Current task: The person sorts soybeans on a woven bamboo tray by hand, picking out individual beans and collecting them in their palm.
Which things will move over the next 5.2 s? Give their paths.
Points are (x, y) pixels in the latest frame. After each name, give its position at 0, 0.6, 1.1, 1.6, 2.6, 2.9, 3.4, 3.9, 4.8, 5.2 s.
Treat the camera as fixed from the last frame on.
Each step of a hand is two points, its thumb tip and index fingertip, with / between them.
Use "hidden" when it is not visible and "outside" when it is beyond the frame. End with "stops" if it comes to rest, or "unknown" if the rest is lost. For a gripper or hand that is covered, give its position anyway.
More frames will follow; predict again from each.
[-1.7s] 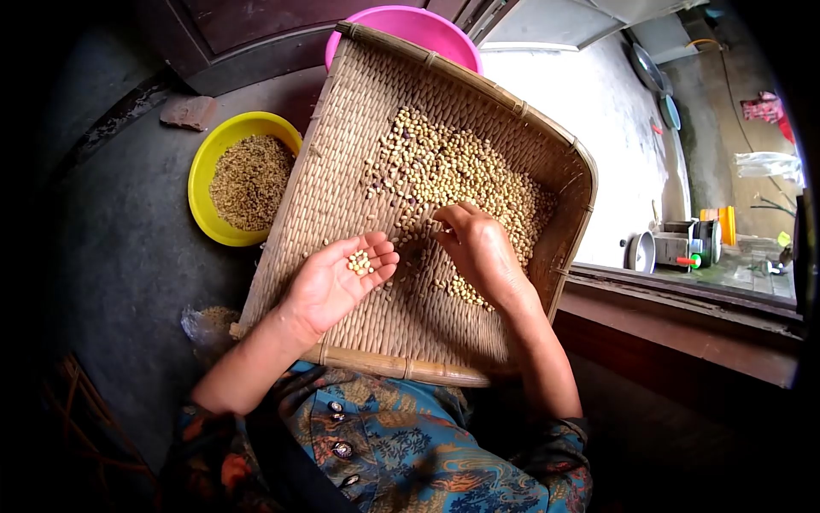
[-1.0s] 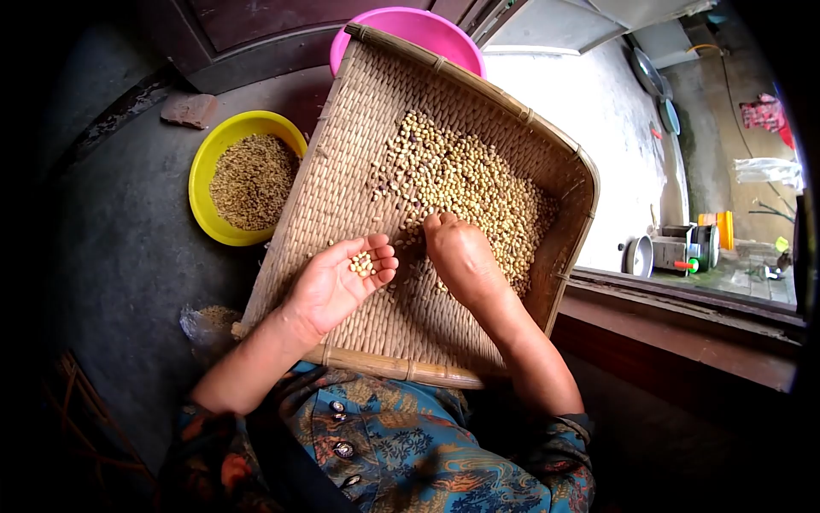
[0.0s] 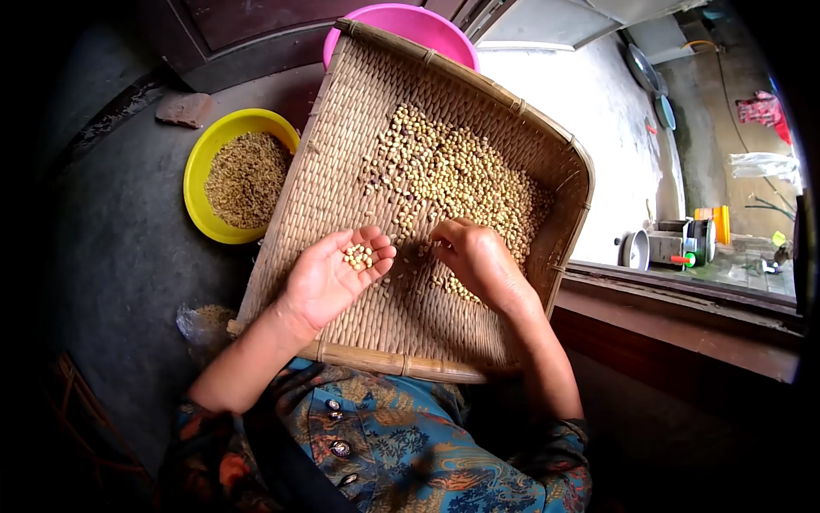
handful of soybeans: (359, 258) (360, 255) (359, 255) (349, 250) (333, 242) (335, 245) (336, 244) (339, 247) (344, 253) (353, 259)
left hand: (348, 231)/(373, 231) (343, 222)/(382, 224) (347, 227)/(378, 226) (338, 224)/(359, 225) (322, 215)/(339, 213) stops
right hand: (440, 249)/(442, 239) (436, 249)/(437, 245) (419, 253)/(419, 233) (442, 262)/(443, 256) (432, 293)/(430, 287) (409, 279)/(406, 270) (402, 280)/(401, 273) (405, 271)/(404, 267) (432, 295)/(429, 290) (426, 285)/(424, 276)

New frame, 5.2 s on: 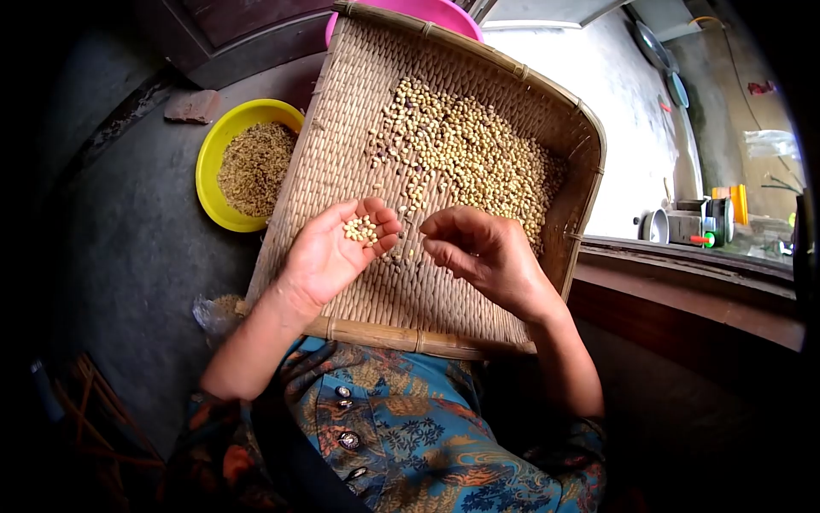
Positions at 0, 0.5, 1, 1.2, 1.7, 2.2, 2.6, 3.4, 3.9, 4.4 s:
handful of soybeans: (360, 230) (354, 227) (355, 224) (358, 225) (338, 207) (347, 215) (350, 218) (335, 208) (343, 216) (342, 215)
left hand: (352, 200)/(375, 203) (345, 199)/(365, 199) (345, 196)/(366, 199) (348, 198)/(370, 201) (327, 183)/(346, 181) (337, 190)/(354, 189) (342, 192)/(359, 193) (323, 182)/(339, 181) (335, 189)/(352, 191) (336, 187)/(350, 190)
right hand: (435, 251)/(433, 243) (426, 272)/(433, 264) (431, 248)/(418, 261) (443, 236)/(428, 246) (411, 256)/(406, 244) (426, 220)/(420, 206) (424, 230)/(425, 221) (398, 242)/(389, 223) (418, 197)/(423, 183) (424, 193)/(427, 190)

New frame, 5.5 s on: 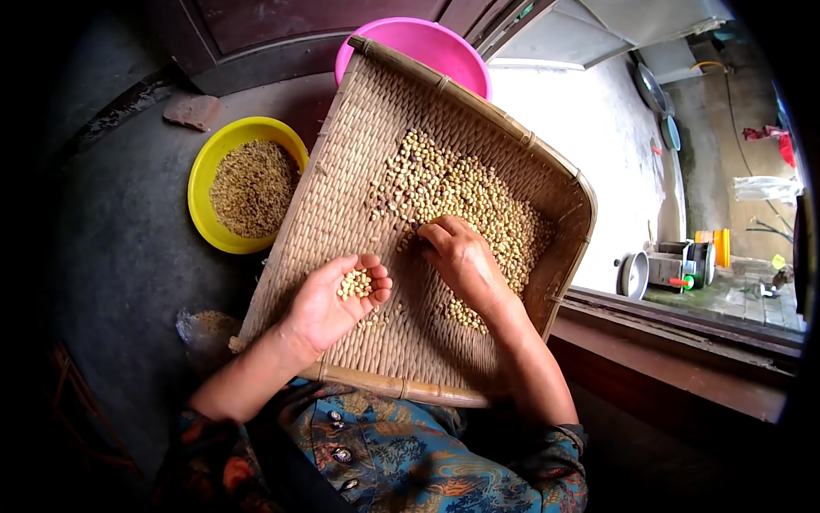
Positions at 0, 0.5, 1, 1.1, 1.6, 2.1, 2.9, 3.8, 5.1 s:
handful of soybeans: (355, 283) (355, 282) (354, 282) (356, 283) (363, 290) (359, 287) (366, 289) (459, 21) hidden
left hand: (353, 256)/(372, 261) (352, 255)/(372, 259) (353, 255)/(372, 259) (355, 257)/(375, 261) (364, 264)/(385, 266) (357, 260)/(377, 263) (358, 258)/(385, 254) outside (408, 248)/(415, 240)
right hand: (429, 250)/(426, 229) (423, 254)/(423, 235) (430, 256)/(431, 241) (430, 258)/(430, 245) (432, 253)/(430, 243) (422, 252)/(423, 257) (502, 222)/(403, 231) (395, 383)/(391, 369) (412, 372)/(408, 359)

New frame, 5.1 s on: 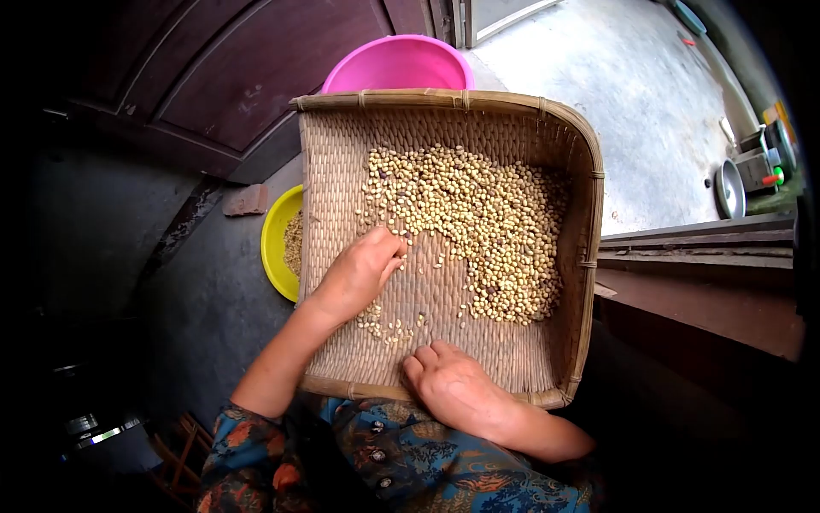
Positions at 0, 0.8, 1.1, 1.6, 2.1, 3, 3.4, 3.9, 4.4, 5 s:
left hand: (398, 260)/(400, 252) (392, 253)/(389, 248) (398, 282)/(400, 268) (381, 283)/(383, 275) (353, 207)/(357, 188) (359, 184)/(360, 146) (418, 271)/(425, 218) (399, 338)/(412, 291) (404, 278)/(406, 259) (411, 274)/(413, 263)

